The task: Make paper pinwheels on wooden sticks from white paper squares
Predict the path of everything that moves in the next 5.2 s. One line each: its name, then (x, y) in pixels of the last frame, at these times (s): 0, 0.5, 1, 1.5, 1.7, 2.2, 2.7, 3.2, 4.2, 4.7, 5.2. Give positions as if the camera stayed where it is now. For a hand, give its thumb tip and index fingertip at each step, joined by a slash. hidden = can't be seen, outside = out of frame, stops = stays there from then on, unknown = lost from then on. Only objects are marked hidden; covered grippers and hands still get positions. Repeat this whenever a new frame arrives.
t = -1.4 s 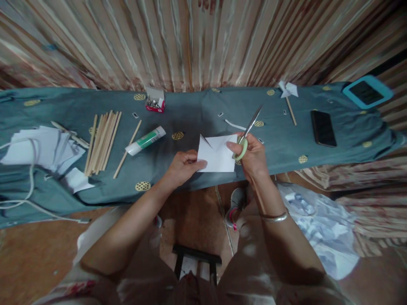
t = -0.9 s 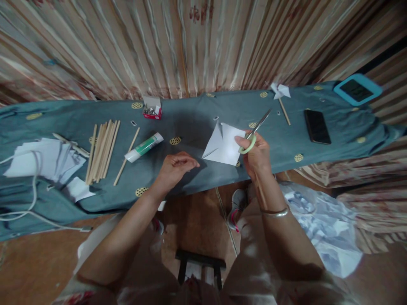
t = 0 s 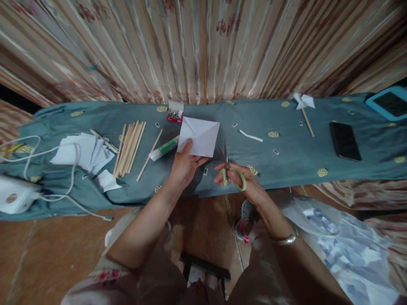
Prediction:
white paper square with diagonal cuts: (198, 137) (203, 139) (203, 140) (203, 140) (203, 140) (204, 140) (206, 142) (207, 144) (207, 144) (206, 144) (204, 142)
green-handled scissors: (229, 167) (222, 173) stops
left hand: (193, 139)/(198, 138) (196, 141)/(204, 139) (198, 141)/(205, 141) (198, 140)/(204, 140) (197, 142)/(204, 140) (198, 141)/(204, 140) (201, 144)/(207, 142) (203, 145)/(208, 144) (203, 145)/(208, 145) (202, 145)/(207, 144) (199, 144)/(204, 141)
right hand: (227, 171)/(217, 171) (217, 184)/(213, 182) (216, 184)/(214, 183) (215, 188)/(214, 183) (215, 188)/(215, 183) (214, 191)/(216, 182) (213, 191)/(215, 183) (213, 189)/(216, 182) (213, 187)/(215, 182) (212, 186)/(215, 182) (213, 191)/(216, 185)

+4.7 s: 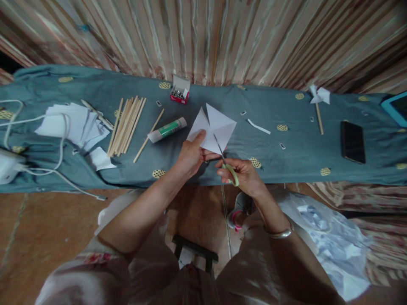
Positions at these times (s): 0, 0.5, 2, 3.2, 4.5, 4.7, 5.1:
white paper square with diagonal cuts: (212, 129) (210, 126) (229, 141) (212, 119) (216, 122) stops
green-handled scissors: (225, 160) (224, 162) (261, 140) (239, 155) (229, 164) stops
left hand: (207, 129)/(212, 129) (203, 128)/(209, 125) (226, 139)/(230, 142) (215, 135)/(210, 132) (218, 137)/(215, 132) stops
right hand: (215, 174)/(217, 170) (215, 179)/(219, 174) (239, 148)/(246, 143) (229, 160)/(225, 157) (221, 172)/(220, 175) stops

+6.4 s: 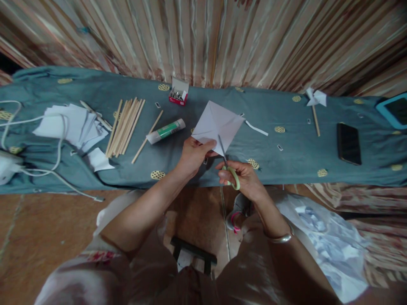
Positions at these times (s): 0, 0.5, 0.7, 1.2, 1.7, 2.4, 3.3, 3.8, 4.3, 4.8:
white paper square with diagonal cuts: (218, 127) (218, 128) (218, 129) (216, 129) (207, 124) (222, 147) (216, 150) stops
green-handled scissors: (226, 164) (226, 162) (226, 162) (226, 161) (233, 166) (255, 145) (253, 134) (257, 134) (258, 133) (254, 135)
green and white glue stick: (166, 131) (166, 131) (166, 131) (166, 131) (166, 131) (166, 131) (168, 130) (170, 130) (193, 128) (223, 149)
white glue stick cap: (151, 138) (151, 138) (151, 138) (151, 138) (151, 138) (151, 138) (154, 135) (156, 137) (184, 143) (205, 157)
left hand: (219, 143)/(215, 140) (220, 144)/(215, 140) (220, 143)/(215, 140) (220, 142)/(216, 138) (211, 136)/(207, 131) (218, 158)/(216, 144) (165, 135)/(163, 125) (163, 137)/(162, 131) (191, 134)/(188, 135) (214, 148)/(214, 156)
right hand: (216, 174)/(217, 173) (214, 174)/(218, 172) (214, 174)/(219, 172) (213, 172)/(218, 172) (223, 180)/(226, 174) (253, 152)/(260, 144) (252, 145)/(262, 134) (255, 144)/(267, 132) (256, 144)/(261, 137) (226, 151)/(220, 142)

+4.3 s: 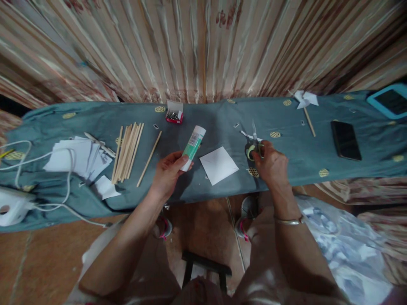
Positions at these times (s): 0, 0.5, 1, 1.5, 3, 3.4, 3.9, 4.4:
green and white glue stick: (192, 148) (222, 165) (238, 155) (241, 158) (239, 151) (241, 153) (235, 152) (230, 150)
white glue stick cap: (185, 165) (206, 177) (207, 174) (178, 151) stops
left hand: (191, 156)/(188, 155) (214, 167)/(215, 173) (215, 165)/(214, 170) (175, 156)/(182, 144) (221, 190)/(223, 170) (222, 190)/(224, 171) (222, 191)/(224, 170) (222, 194)/(224, 170)
right hand: (255, 153)/(258, 145) (225, 169)/(219, 158) (234, 158)/(231, 164) (242, 155)/(233, 158) (230, 154)/(232, 152) (225, 159)/(229, 155) (219, 162)/(225, 158) (216, 161)/(224, 159)

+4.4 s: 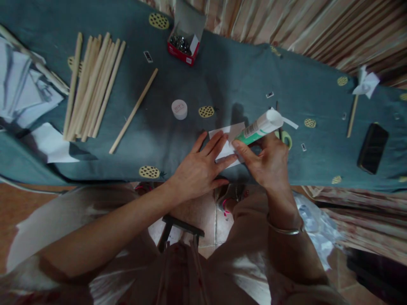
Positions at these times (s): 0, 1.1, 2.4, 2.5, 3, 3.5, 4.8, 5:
right hand: (233, 141)/(242, 140) (227, 144)/(238, 144) (241, 139)/(245, 139) (237, 141)/(242, 138) (234, 141)/(245, 141) (236, 144)/(245, 144) (230, 143)/(239, 139) (232, 141)/(241, 139)

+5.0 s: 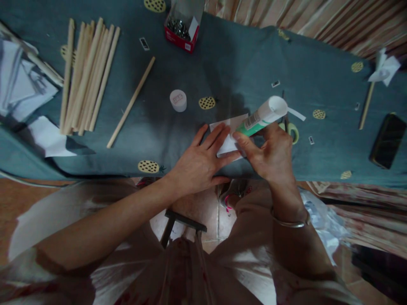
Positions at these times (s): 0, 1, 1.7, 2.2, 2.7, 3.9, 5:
green and white glue stick: (259, 119) (288, 121) (288, 131) (294, 129) (295, 133) (230, 123) (221, 145)
white glue stick cap: (178, 100) (178, 100) (208, 116) (243, 126) (252, 129) (200, 127) (194, 145)
left hand: (226, 181)/(241, 152) (230, 173)/(242, 142) (209, 127)/(206, 107) (245, 142)/(239, 118) (250, 143)/(244, 119) (218, 133)/(211, 117) (213, 155)/(211, 139)
right hand: (234, 134)/(244, 132) (293, 114)/(271, 122) (298, 128)/(281, 134) (297, 129)/(288, 128) (302, 135)/(285, 133) (252, 126)/(237, 128) (240, 137)/(230, 125)

